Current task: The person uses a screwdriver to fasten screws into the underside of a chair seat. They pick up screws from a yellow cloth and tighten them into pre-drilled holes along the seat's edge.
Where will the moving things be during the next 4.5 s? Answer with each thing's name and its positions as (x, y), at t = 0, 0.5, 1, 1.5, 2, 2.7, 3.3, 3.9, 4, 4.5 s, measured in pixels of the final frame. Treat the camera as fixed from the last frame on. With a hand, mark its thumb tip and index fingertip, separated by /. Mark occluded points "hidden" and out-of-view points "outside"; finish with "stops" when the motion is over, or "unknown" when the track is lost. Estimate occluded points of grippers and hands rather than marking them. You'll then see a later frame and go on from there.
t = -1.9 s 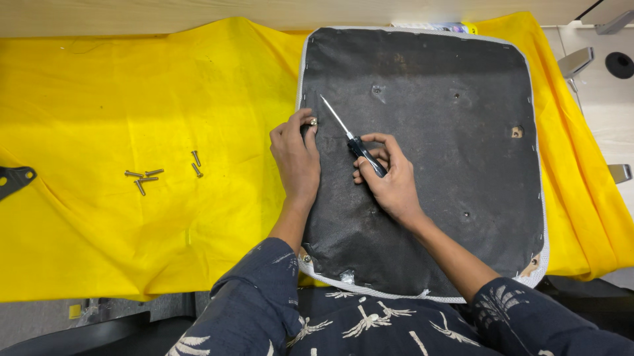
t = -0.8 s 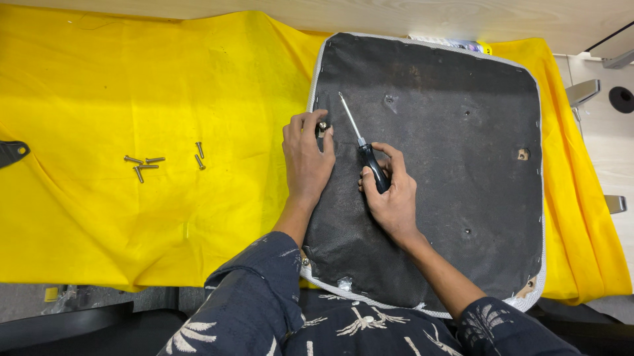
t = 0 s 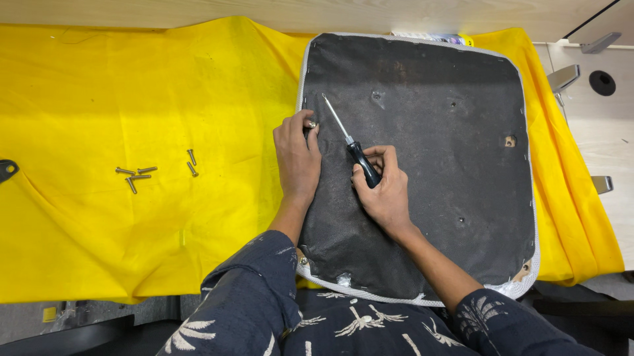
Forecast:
black and yellow screwdriver: (354, 146) (353, 146) (351, 148) (376, 110) (362, 103) (342, 92) (342, 89) (341, 90) (341, 92) (335, 101)
left hand: (316, 131)/(310, 114) (317, 130)/(310, 112) (320, 130)/(312, 111) (323, 131)/(314, 120) (323, 131)/(319, 124) (326, 127)/(321, 118) stops
right hand: (356, 166)/(366, 154) (357, 166)/(366, 154) (354, 167)/(364, 150) (378, 109)/(411, 80) (355, 97)/(387, 63) (331, 85)/(339, 45) (336, 65)/(350, 43) (335, 73)/(354, 39) (340, 75)/(344, 40) (322, 79)/(339, 46)

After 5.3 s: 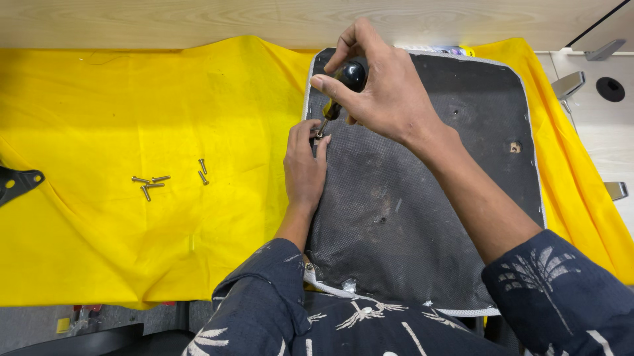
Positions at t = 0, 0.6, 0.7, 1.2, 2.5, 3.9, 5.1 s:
black and yellow screwdriver: (339, 97) (326, 96) (328, 96) (330, 90) (334, 97) (327, 86) (311, 85)
left hand: (328, 137)/(316, 123) (324, 138)/(317, 125) (324, 136)/(317, 124) (325, 137)/(318, 126) (327, 143)/(314, 135) stops
right hand: (319, 79)/(340, 59) (319, 89)/(320, 63) (316, 89)/(323, 66) (328, 87)/(314, 64) (326, 87)/(322, 72) (317, 87)/(312, 60) (305, 86)/(303, 65)

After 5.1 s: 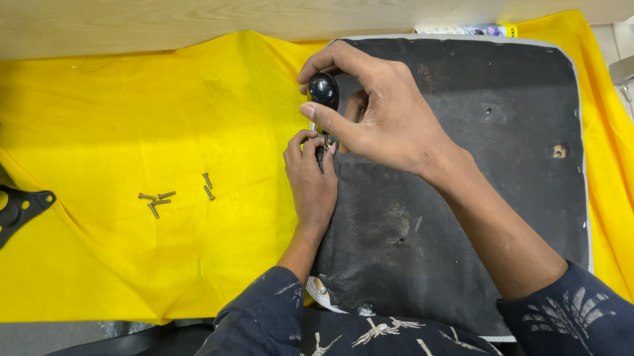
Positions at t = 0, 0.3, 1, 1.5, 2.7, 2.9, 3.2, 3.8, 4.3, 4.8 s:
black and yellow screwdriver: (324, 107) (335, 109) (334, 107) (338, 107) (335, 117) (331, 116) (335, 116) (334, 121) (335, 117) (338, 117)
right hand: (317, 109)/(315, 83) (324, 107)/(318, 86) (316, 104)/(321, 86) (319, 101)/(325, 85) (323, 108)/(319, 90) (322, 112)/(314, 93) (322, 117)/(319, 94) stops

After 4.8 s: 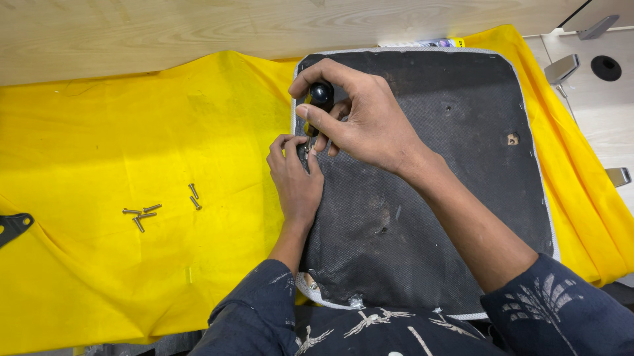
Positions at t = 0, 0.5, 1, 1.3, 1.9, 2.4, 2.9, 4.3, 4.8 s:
right hand: (303, 110)/(298, 94) (299, 110)/(293, 96) (305, 109)/(294, 79) (300, 109)/(306, 87) (307, 105)/(304, 73) (287, 110)/(303, 79) (305, 102)/(316, 83) (328, 119)/(325, 85) (321, 119)/(313, 83)

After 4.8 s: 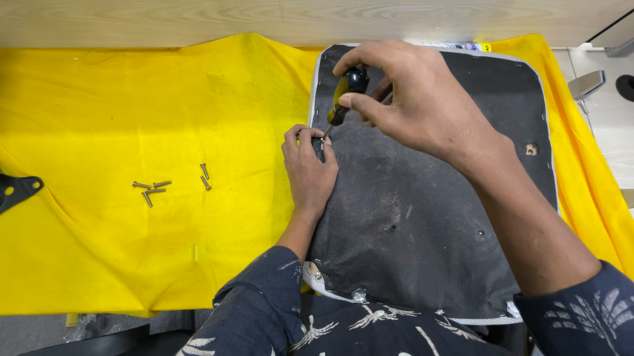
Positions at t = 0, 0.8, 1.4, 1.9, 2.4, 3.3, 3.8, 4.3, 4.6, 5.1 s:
black and yellow screwdriver: (345, 98) (347, 104) (350, 95) (356, 98) (346, 107) (343, 109) (337, 111) (338, 112) (334, 113) (332, 108)
right hand: (346, 103)/(341, 66) (356, 107)/(352, 73) (365, 90)/(341, 63) (369, 91)/(348, 68) (347, 106)/(343, 77) (336, 107)/(342, 75) (332, 115)/(335, 80) (334, 113)/(342, 87) (340, 117)/(327, 93) (336, 116)/(320, 90)

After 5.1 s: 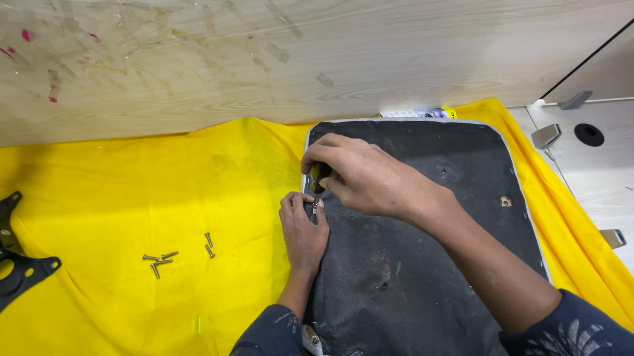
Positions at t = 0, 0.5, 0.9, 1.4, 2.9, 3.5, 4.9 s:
right hand: (322, 183)/(306, 159) (324, 188)/(307, 162) (320, 180)/(327, 150) (324, 179)/(329, 153) (320, 170)/(317, 145) (316, 178)/(305, 155) (315, 179)/(320, 155)

